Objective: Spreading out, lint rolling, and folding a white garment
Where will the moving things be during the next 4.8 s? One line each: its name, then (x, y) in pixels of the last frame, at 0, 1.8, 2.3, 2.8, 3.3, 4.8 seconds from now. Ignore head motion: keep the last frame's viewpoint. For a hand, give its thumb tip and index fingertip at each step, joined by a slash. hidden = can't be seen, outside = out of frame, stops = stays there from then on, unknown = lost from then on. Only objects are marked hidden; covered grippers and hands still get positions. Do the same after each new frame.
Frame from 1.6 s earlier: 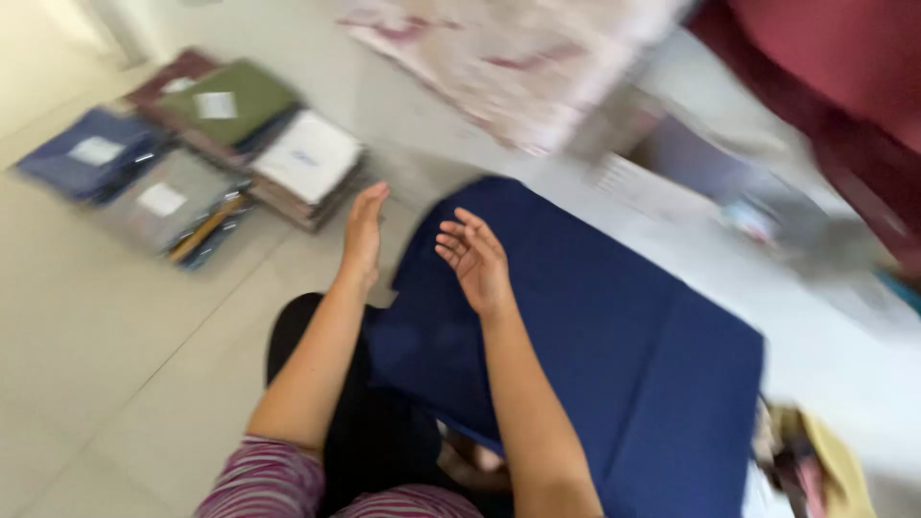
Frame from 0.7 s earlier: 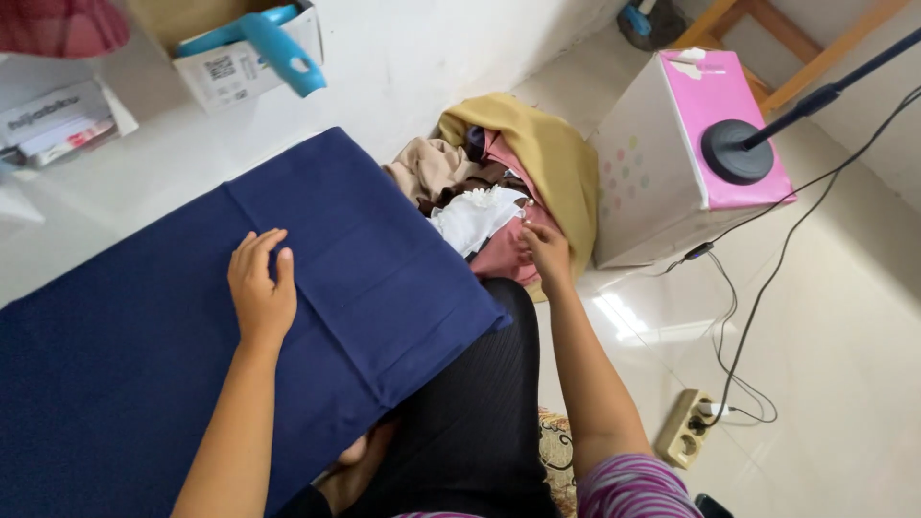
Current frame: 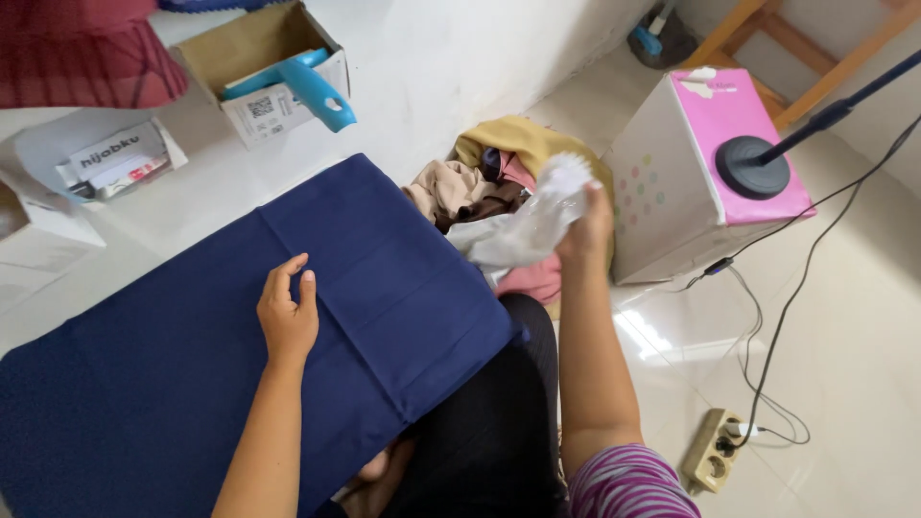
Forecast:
white embroidered scarf: (530, 226) hidden hidden (378, 285) (266, 335) (293, 447)
right hand: (586, 183)/(574, 173) outside outside (798, 465)/(822, 450) (381, 378)/(374, 318) (379, 213)/(395, 178)

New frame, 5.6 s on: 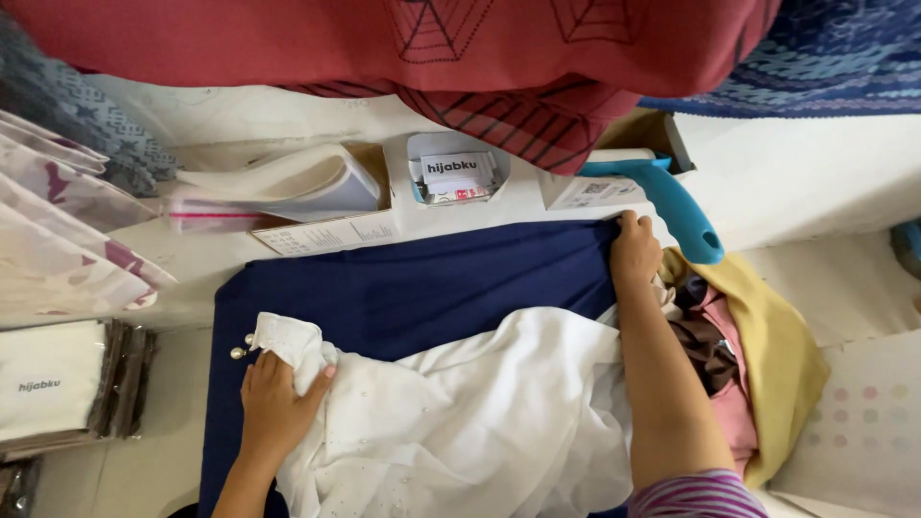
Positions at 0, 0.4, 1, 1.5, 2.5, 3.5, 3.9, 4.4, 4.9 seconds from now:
white embroidered scarf: (453, 417) (462, 425) (492, 411) (449, 407) stops
navy cloth-covered lap table: (410, 324) (412, 334) (434, 339) (418, 351) (423, 327) (401, 344) (424, 347) (423, 347) (416, 344)
left hand: (330, 370)/(296, 342) (195, 436)/(211, 436) (221, 447)/(218, 469) (195, 434)/(188, 418) (239, 264)/(234, 274) (191, 252)/(160, 231) (261, 262)/(254, 276) (252, 270)/(247, 293) (254, 264)/(251, 287)
right hand: (622, 221)/(625, 223) (658, 324)/(621, 334) (773, 364)/(775, 387) (728, 368)/(729, 377) (586, 218)/(595, 226) (603, 227)/(601, 236) (604, 224)/(605, 231) (610, 212)/(600, 220) (589, 214)/(596, 216)

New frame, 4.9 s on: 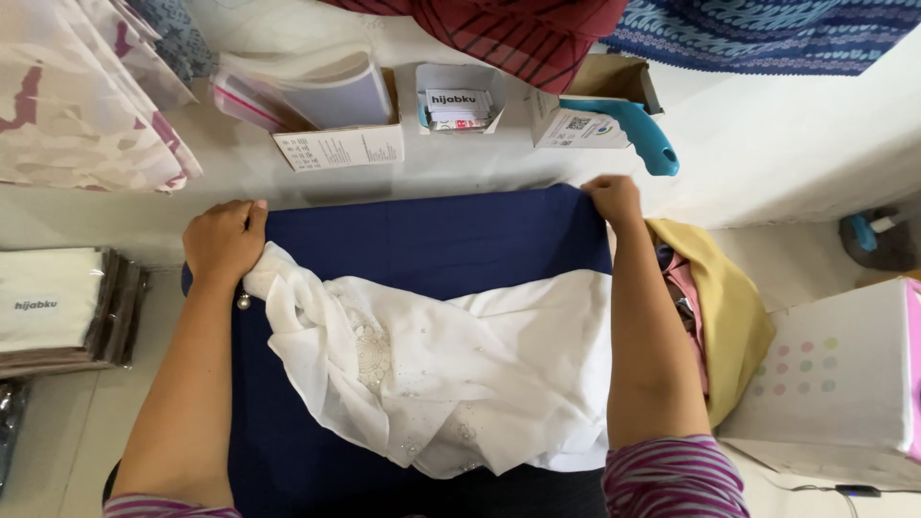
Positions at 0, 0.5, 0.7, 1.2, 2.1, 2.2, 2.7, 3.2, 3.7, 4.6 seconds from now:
white embroidered scarf: (446, 367) (446, 367) (446, 367) (446, 367) (446, 367) (446, 367) (446, 367) (446, 367) (438, 324) (454, 332)
left hand: (258, 203)/(253, 227) (255, 224)/(240, 219) (237, 238)/(229, 236) (240, 224)/(234, 234) (248, 221)/(236, 232) (248, 221)/(239, 234) (252, 219)/(243, 229) (254, 243)/(247, 218) (257, 285)/(263, 270) (437, 382)/(426, 370)
right hand: (579, 185)/(584, 187) (579, 206)/(575, 204) (582, 219)/(588, 219) (579, 215)/(582, 219) (568, 204)/(575, 210) (573, 205)/(580, 210) (576, 209)/(582, 214) (581, 234)/(595, 214) (592, 292)/(602, 275) (592, 350)/(579, 328)

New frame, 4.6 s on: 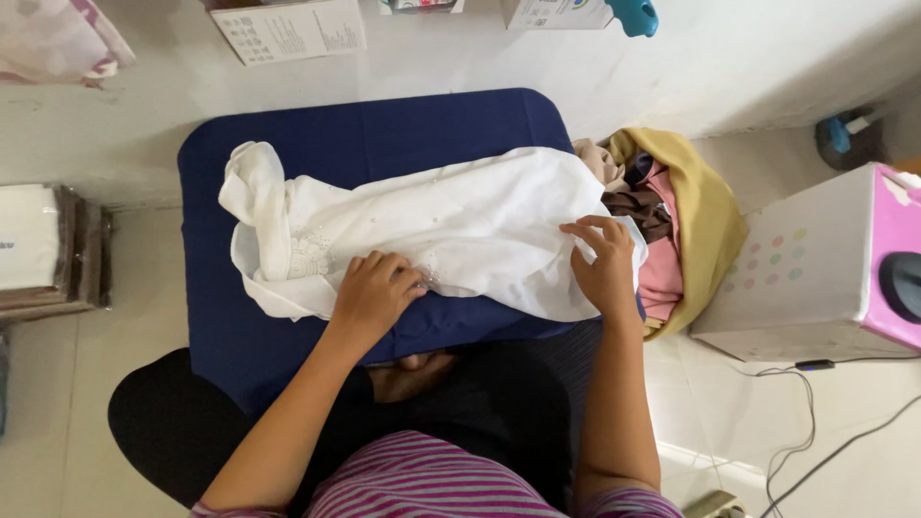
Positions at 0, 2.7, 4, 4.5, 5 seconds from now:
white embroidered scarf: (439, 237) (235, 245) (474, 236) (457, 47) hidden
left hand: (425, 291)/(413, 280) outside (200, 163)/(205, 141) unknown
right hand: (576, 250)/(563, 227) (733, 141)/(713, 96) outside outside unknown

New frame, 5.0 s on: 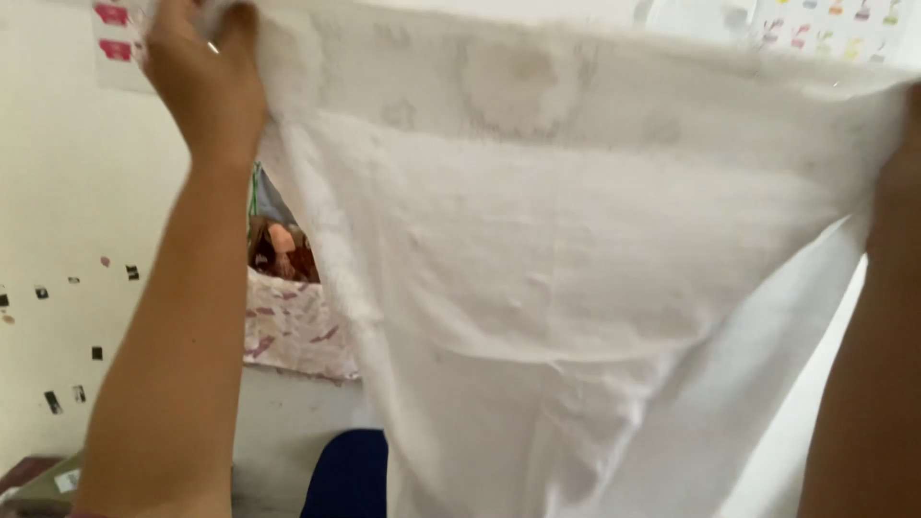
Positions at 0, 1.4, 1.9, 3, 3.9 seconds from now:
white embroidered scarf: (540, 252) outside outside outside outside
blue lint roller: (597, 372) (597, 372) (597, 372) (597, 372) (638, 357)
left hand: (243, 5)/outside (360, 444)/(356, 438) (353, 436)/(346, 431) (397, 458)/(387, 440) (357, 471)/(347, 455)
right hand: (888, 109)/(867, 120) (567, 455)/(583, 464) (568, 448)/(577, 456) (574, 463)/(580, 444) (649, 388)/(651, 386)

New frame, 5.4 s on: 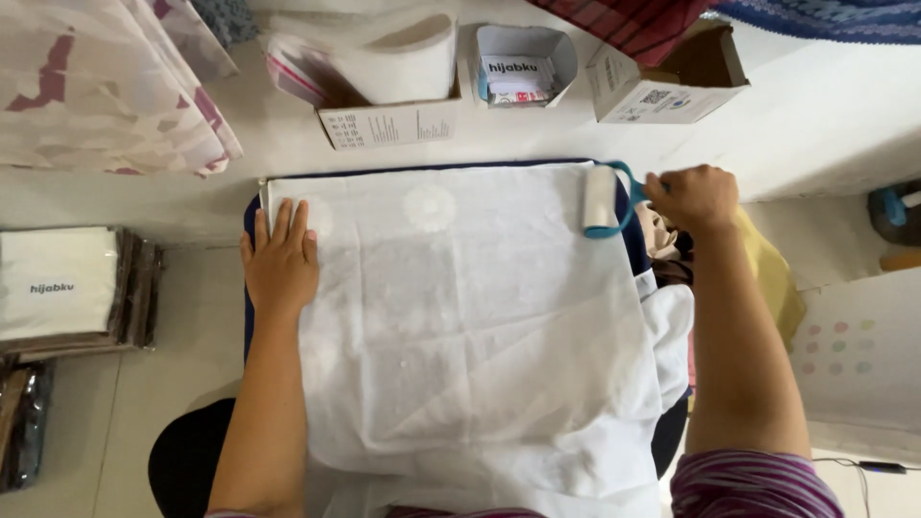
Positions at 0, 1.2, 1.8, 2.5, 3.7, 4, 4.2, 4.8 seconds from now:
white embroidered scarf: (468, 331) (468, 331) (468, 331) (451, 344) (472, 347) (475, 345) (471, 343) (478, 349)
blue lint roller: (622, 197) (665, 249) (717, 101) hidden hidden hidden hidden (742, 116)
left hand: (310, 232)/(302, 205) (309, 235)/(301, 208) (309, 237)/(301, 207) (246, 414)/(241, 443) outside/(289, 493) (310, 496)/(311, 460) (302, 500)/(307, 468) (264, 477)/(246, 459)
right hand: (645, 182)/(668, 197) (702, 234)/(722, 269) (774, 99)/(725, 107) (665, 430)/(666, 432) (700, 503)/(688, 507) (716, 493)/(700, 492) (718, 478)/(699, 461) (705, 443)/(689, 437)

